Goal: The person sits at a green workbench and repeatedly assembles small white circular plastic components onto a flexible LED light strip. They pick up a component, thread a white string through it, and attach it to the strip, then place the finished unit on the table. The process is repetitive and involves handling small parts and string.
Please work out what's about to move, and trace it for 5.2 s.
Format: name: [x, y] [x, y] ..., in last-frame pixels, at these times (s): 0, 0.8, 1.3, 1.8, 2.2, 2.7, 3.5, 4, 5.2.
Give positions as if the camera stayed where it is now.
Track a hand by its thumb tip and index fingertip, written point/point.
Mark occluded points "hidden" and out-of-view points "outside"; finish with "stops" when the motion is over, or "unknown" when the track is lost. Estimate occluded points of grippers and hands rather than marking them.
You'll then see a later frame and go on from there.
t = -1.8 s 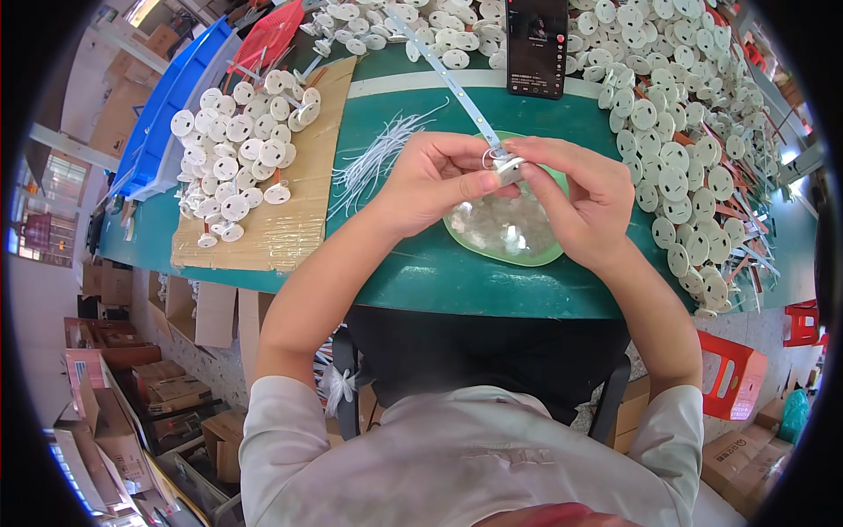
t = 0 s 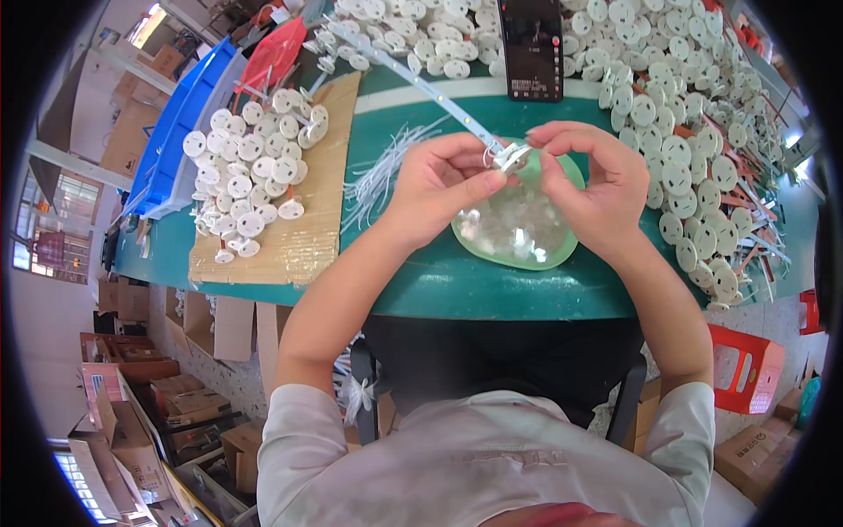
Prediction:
LED strip with round white base: [439, 97] [351, 72] [374, 79] [399, 96] [408, 103] [395, 126] [406, 132] [423, 137] [416, 136]
left hand: [497, 179]/[508, 145] [489, 163]/[458, 83] [495, 174]/[465, 92] [476, 145]/[456, 89] [472, 150]/[460, 96] [483, 159]/[467, 104] [484, 166]/[470, 112] [487, 174]/[474, 117] [497, 185]/[484, 131]
right hand: [545, 159]/[549, 151] [522, 227]/[503, 204] [515, 223]/[512, 216] [515, 197]/[508, 189] [519, 186]/[515, 176] [511, 195]/[508, 189] [523, 172]/[517, 161] [519, 170]/[514, 159] [518, 180]/[516, 170]

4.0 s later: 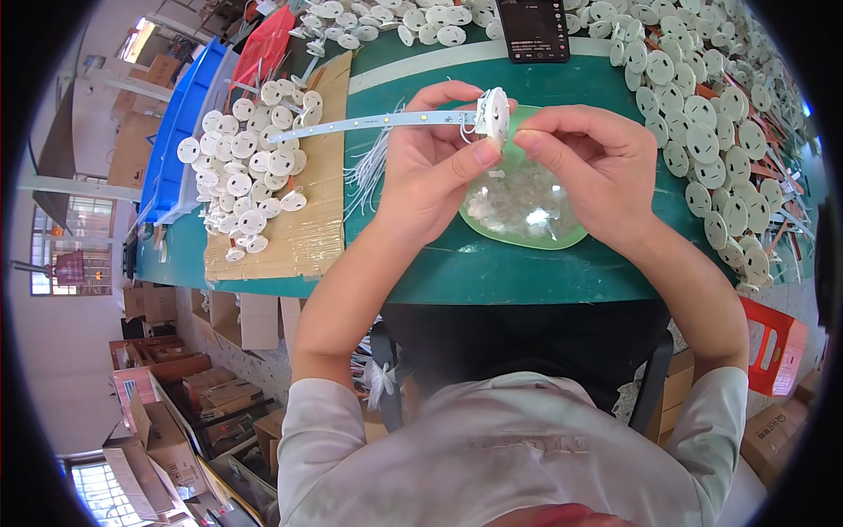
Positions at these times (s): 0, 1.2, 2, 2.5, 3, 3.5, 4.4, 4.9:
LED strip with round white base: [393, 120] [377, 122] [351, 131] [357, 129] [363, 129] [200, 60] [175, 158] [146, 208]
left hand: [489, 149]/[470, 86] [503, 160]/[484, 100] [507, 164]/[486, 94] [496, 141]/[482, 81] [506, 151]/[495, 95] [308, 48]/[308, 36] [173, 186]/[183, 179] [202, 197]/[198, 190]
right hand: [526, 142]/[519, 129] [526, 153]/[522, 142] [528, 144]/[523, 133] [525, 128]/[519, 116] [532, 135]/[523, 125] [548, 103]/[547, 94] [566, 112]/[582, 122] [551, 116]/[567, 127]

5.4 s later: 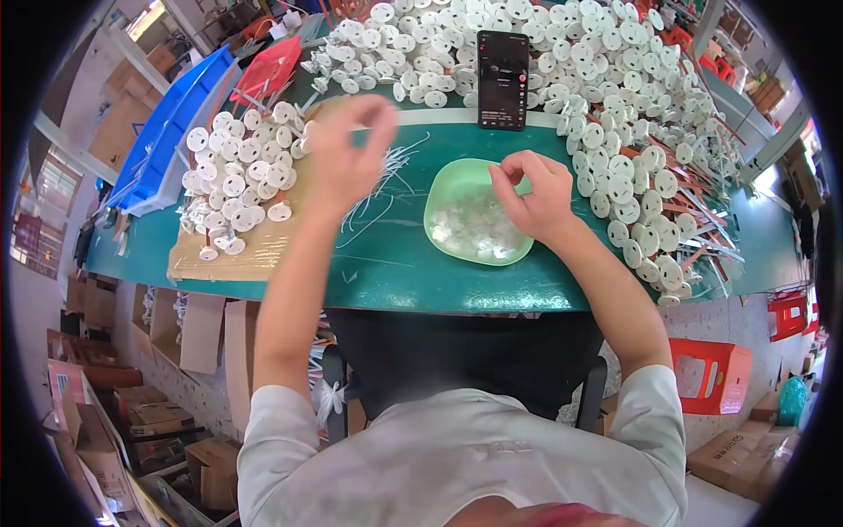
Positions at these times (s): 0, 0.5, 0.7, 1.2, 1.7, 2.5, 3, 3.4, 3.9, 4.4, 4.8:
LED strip with round white base: hidden hidden hidden hidden [657, 145] [598, 90] [411, 166] [404, 136] [451, 110] [445, 119] [384, 109]
left hand: [386, 113]/[386, 108] [439, 146]/[443, 151] [446, 149]/[448, 150] [452, 158]/[458, 155] [449, 154]/[454, 158] [451, 167]/[449, 162] [487, 226]/[501, 163] [478, 193]/[488, 160] [472, 187]/[483, 160] [475, 190]/[479, 167] [457, 164]/[452, 133]
right hand: [495, 167]/[509, 173] [515, 144]/[525, 142] [564, 144]/[569, 145] [703, 159]/[699, 129] [675, 162]/[666, 140] [547, 141]/[548, 151] [474, 179]/[501, 160] [477, 214]/[485, 176] [492, 190]/[491, 164] [496, 184]/[490, 167] [477, 204]/[478, 182]

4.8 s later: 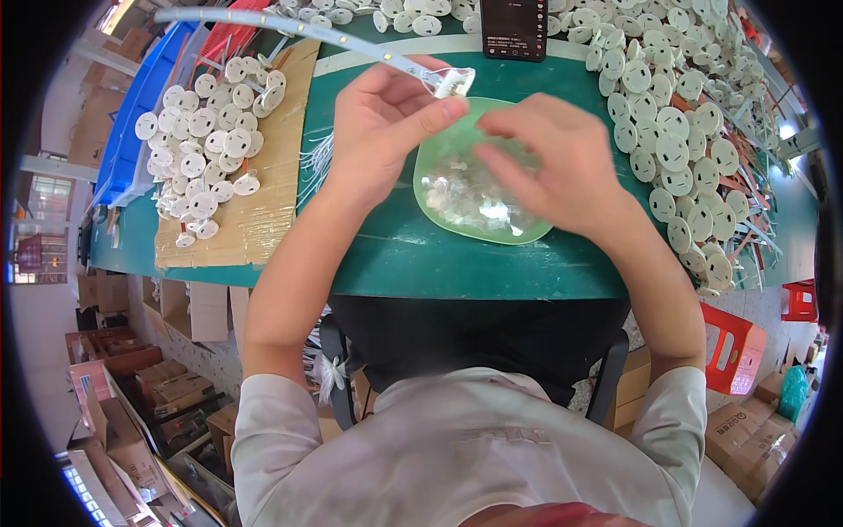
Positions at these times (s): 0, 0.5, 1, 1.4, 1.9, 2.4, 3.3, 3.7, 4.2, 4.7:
LED strip with round white base: [342, 41] [333, 87] [331, 86] [342, 87] [368, 101] [357, 81] [369, 109] outside [137, 67] [170, 70]
left hand: [452, 106]/[444, 63] [470, 129]/[456, 74] [455, 108]/[444, 68] [443, 103]/[443, 71] [455, 132]/[460, 83] [456, 138]/[459, 92] [457, 130]/[454, 101] [371, 47]/[358, 6] [118, 71]/[133, 57] [159, 87]/[161, 82]
right hand: [484, 159]/[484, 130] [483, 186]/[471, 176] [491, 168]/[472, 151] [510, 117]/[499, 119] [499, 139]/[493, 128] [495, 150]/[486, 140] [492, 129]/[498, 125] [508, 110]/[515, 107] [490, 137]/[494, 133] [489, 141]/[493, 139]

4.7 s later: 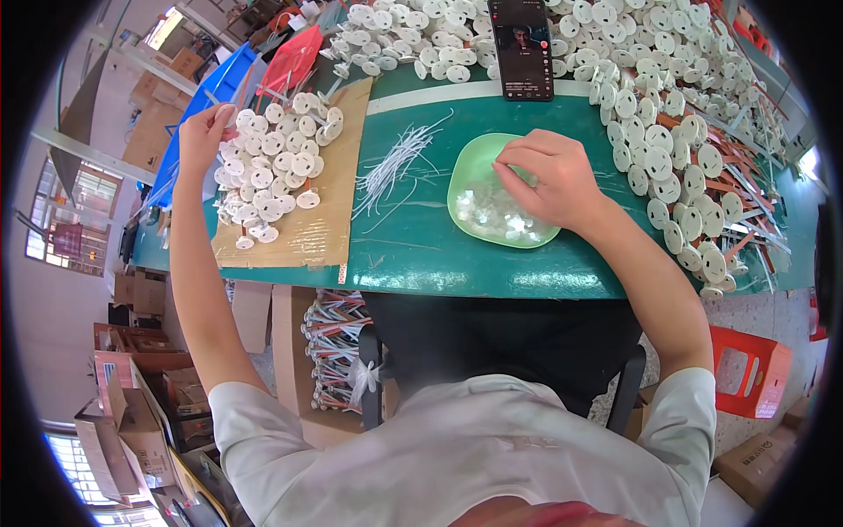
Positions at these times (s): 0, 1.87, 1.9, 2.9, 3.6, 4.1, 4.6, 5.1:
LED strip with round white base: [240, 96] [485, 74] [484, 74] [204, 86] hidden hidden hidden hidden
left hand: [230, 110]/[230, 105] [505, 160]/[524, 134] [504, 158]/[524, 133] [205, 105]/[208, 96] [204, 146]/[200, 146] [439, 110]/[432, 128] [457, 132]/[443, 147] [466, 149]/[474, 145]
right hand: [504, 168]/[507, 165] [504, 167]/[509, 138] [503, 167]/[509, 139] [502, 182]/[506, 167] [501, 184]/[506, 176] [513, 161]/[523, 165] [547, 193]/[530, 190] [727, 107]/[726, 95]

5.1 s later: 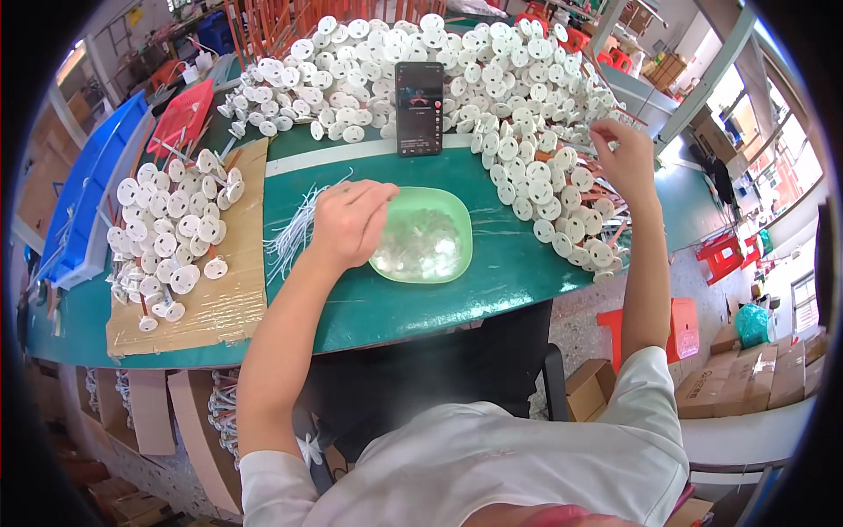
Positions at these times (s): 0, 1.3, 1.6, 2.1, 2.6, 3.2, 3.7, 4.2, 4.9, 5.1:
LED strip with round white base: hidden [513, 154] [405, 126] [337, 152] [359, 154] [319, 149] stops
left hand: [381, 201]/[388, 196] [438, 224]/[429, 167] [383, 176]/[402, 162] [414, 220]/[417, 203] [405, 215]/[423, 209] [394, 213]/[401, 181] [399, 212]/[402, 186] stops
right hand: [596, 134]/[595, 126] [472, 192]/[456, 181] [426, 200]/[422, 181] [426, 220]/[417, 195] [426, 226]/[417, 202] [433, 197]/[429, 180] [417, 270]/[403, 259] [413, 261]/[404, 256] stops

